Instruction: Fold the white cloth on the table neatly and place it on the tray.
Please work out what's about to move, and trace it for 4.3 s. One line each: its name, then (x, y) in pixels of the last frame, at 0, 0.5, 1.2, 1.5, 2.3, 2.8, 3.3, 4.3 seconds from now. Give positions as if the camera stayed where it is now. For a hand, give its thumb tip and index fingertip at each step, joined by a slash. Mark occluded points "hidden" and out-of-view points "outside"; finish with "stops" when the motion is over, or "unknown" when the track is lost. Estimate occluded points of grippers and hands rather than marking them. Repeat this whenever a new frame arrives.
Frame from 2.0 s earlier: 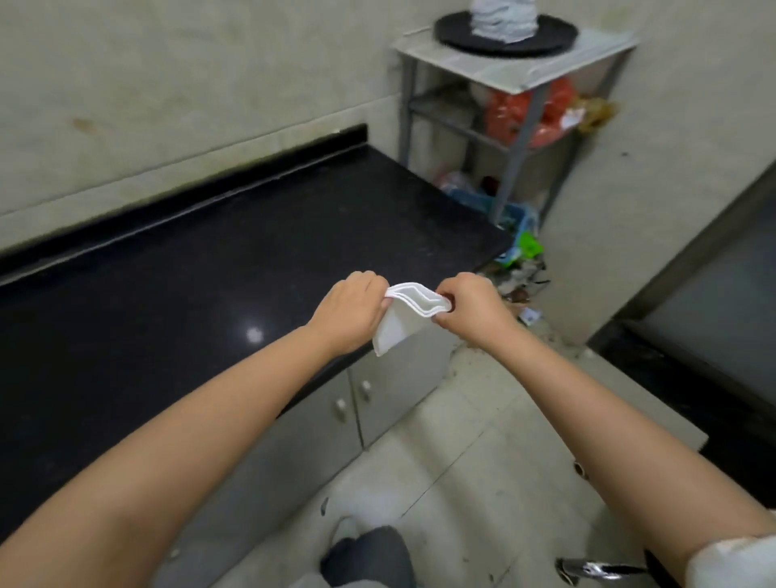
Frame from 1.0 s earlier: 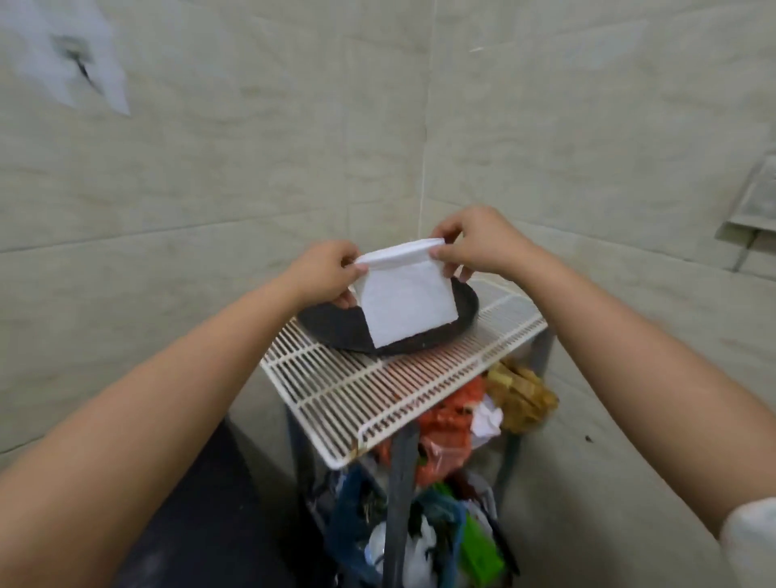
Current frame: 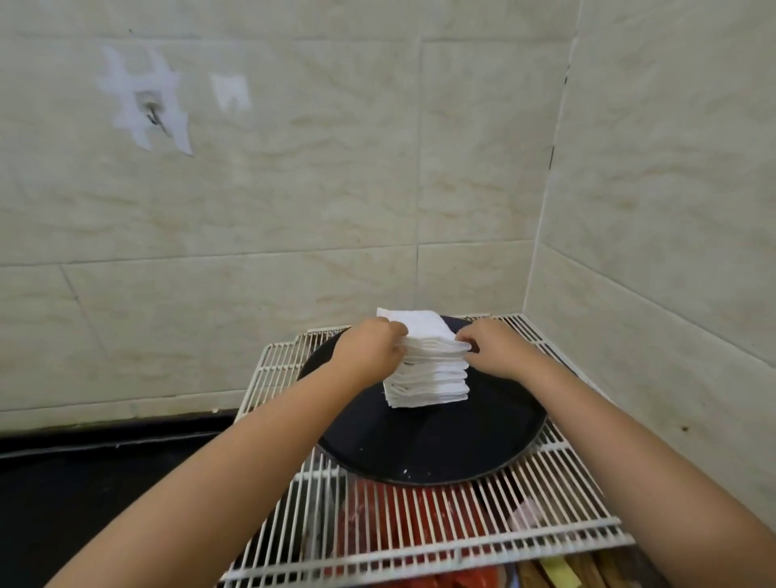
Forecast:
white cloth: (422, 331) (334, 394) hidden hidden hidden hidden hidden hidden
left hand: (401, 340)/(403, 326) outside unknown
right hand: (472, 354)/(468, 364) outside unknown

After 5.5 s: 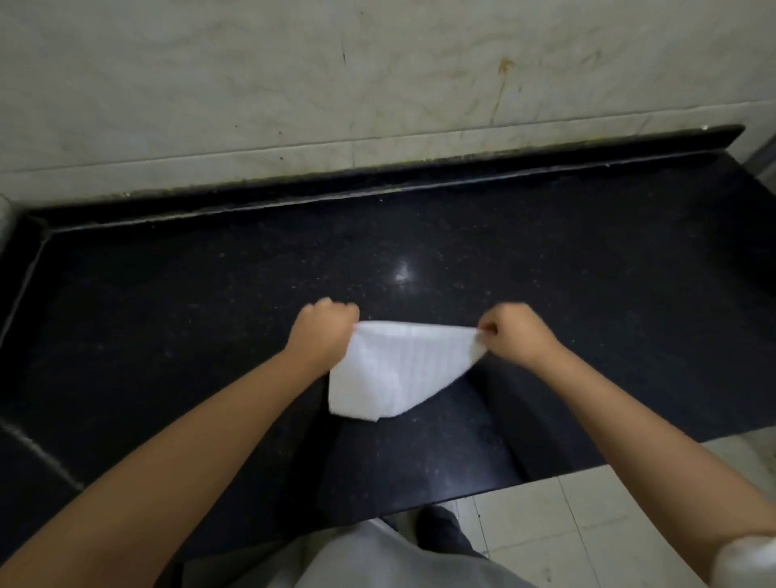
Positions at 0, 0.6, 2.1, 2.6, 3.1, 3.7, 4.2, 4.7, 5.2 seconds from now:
white cloth: (398, 366) (389, 331) (385, 302) (390, 353) (393, 354) (350, 355) (345, 359) (348, 360) (475, 377)
left hand: (347, 318)/(351, 317) (322, 362)/(323, 365) (299, 308)/(295, 309) (331, 395)/(326, 398) (350, 362)/(331, 329) (258, 400)/(238, 376) (282, 389)/(267, 360) (350, 431)/(346, 409) (429, 384)/(425, 387)
right hand: (487, 332)/(479, 334) (478, 357)/(475, 357) (470, 282)/(464, 278) (462, 366)/(463, 348) (459, 367)/(466, 364) (328, 392)/(327, 393) (337, 408)/(328, 398) (405, 412)/(382, 395) (511, 371)/(487, 365)

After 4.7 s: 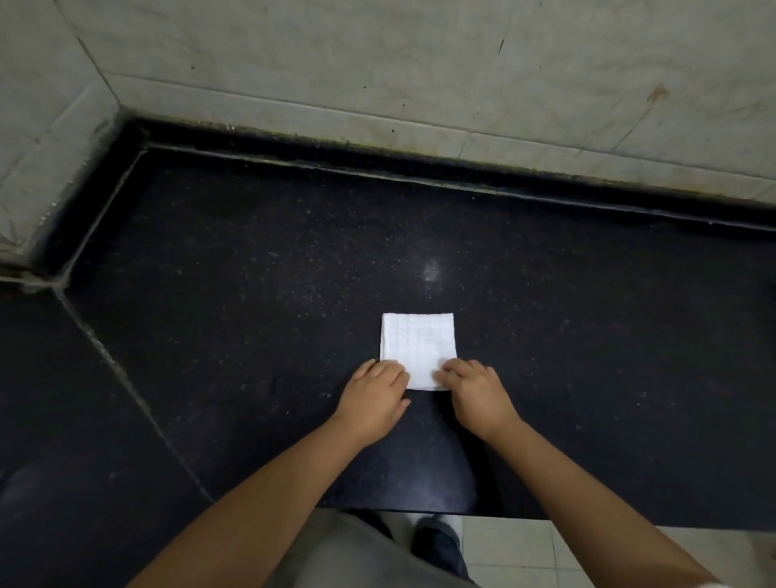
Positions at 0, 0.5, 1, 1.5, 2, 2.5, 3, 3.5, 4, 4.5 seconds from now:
white cloth: (418, 349) (567, 406) outside outside outside outside outside hidden hidden hidden
left hand: (404, 420)/(403, 397) (508, 398)/(499, 399) outside outside outside outside outside unknown
right hand: (461, 416)/(441, 393) (597, 408)/(570, 395) outside outside outside outside outside unknown

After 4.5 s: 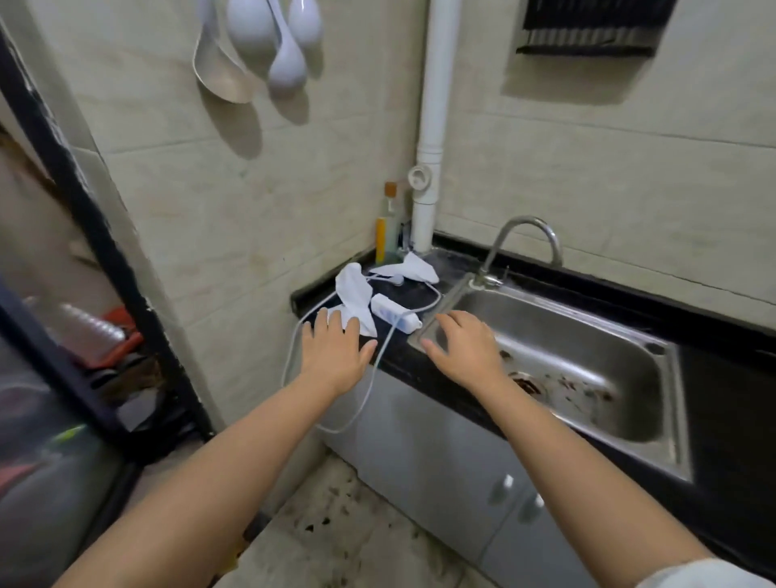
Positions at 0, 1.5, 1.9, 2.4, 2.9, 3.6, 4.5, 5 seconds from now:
white cloth: (353, 297) (474, 302) outside hidden hidden outside hidden hidden
left hand: (371, 338)/(350, 316) (470, 261)/(473, 273) outside unknown
right hand: (424, 339)/(437, 316) (533, 286)/(527, 291) outside unknown

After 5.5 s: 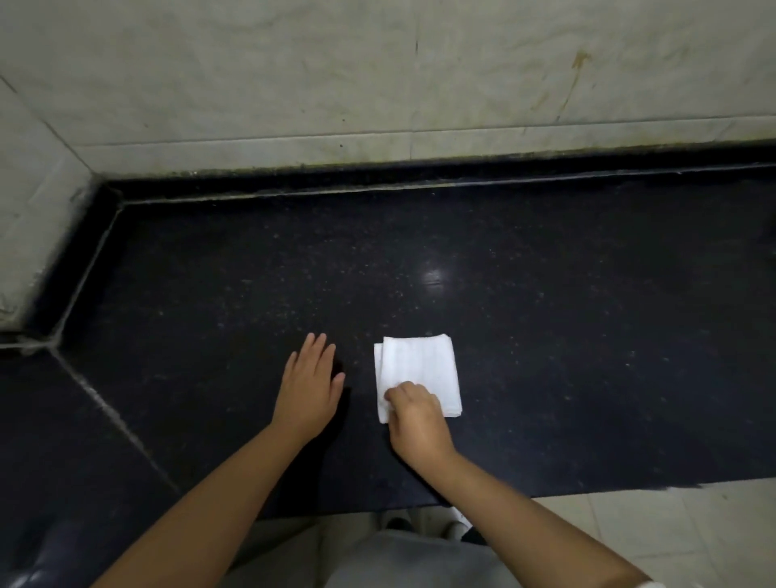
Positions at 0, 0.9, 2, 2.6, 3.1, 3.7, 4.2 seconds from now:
white cloth: (420, 375) (414, 375) outside outside outside outside outside
left hand: (338, 367)/(329, 337) (398, 412)/(398, 403) outside outside outside outside outside
right hand: (402, 422)/(390, 412) (465, 447)/(446, 420) outside outside outside outside outside

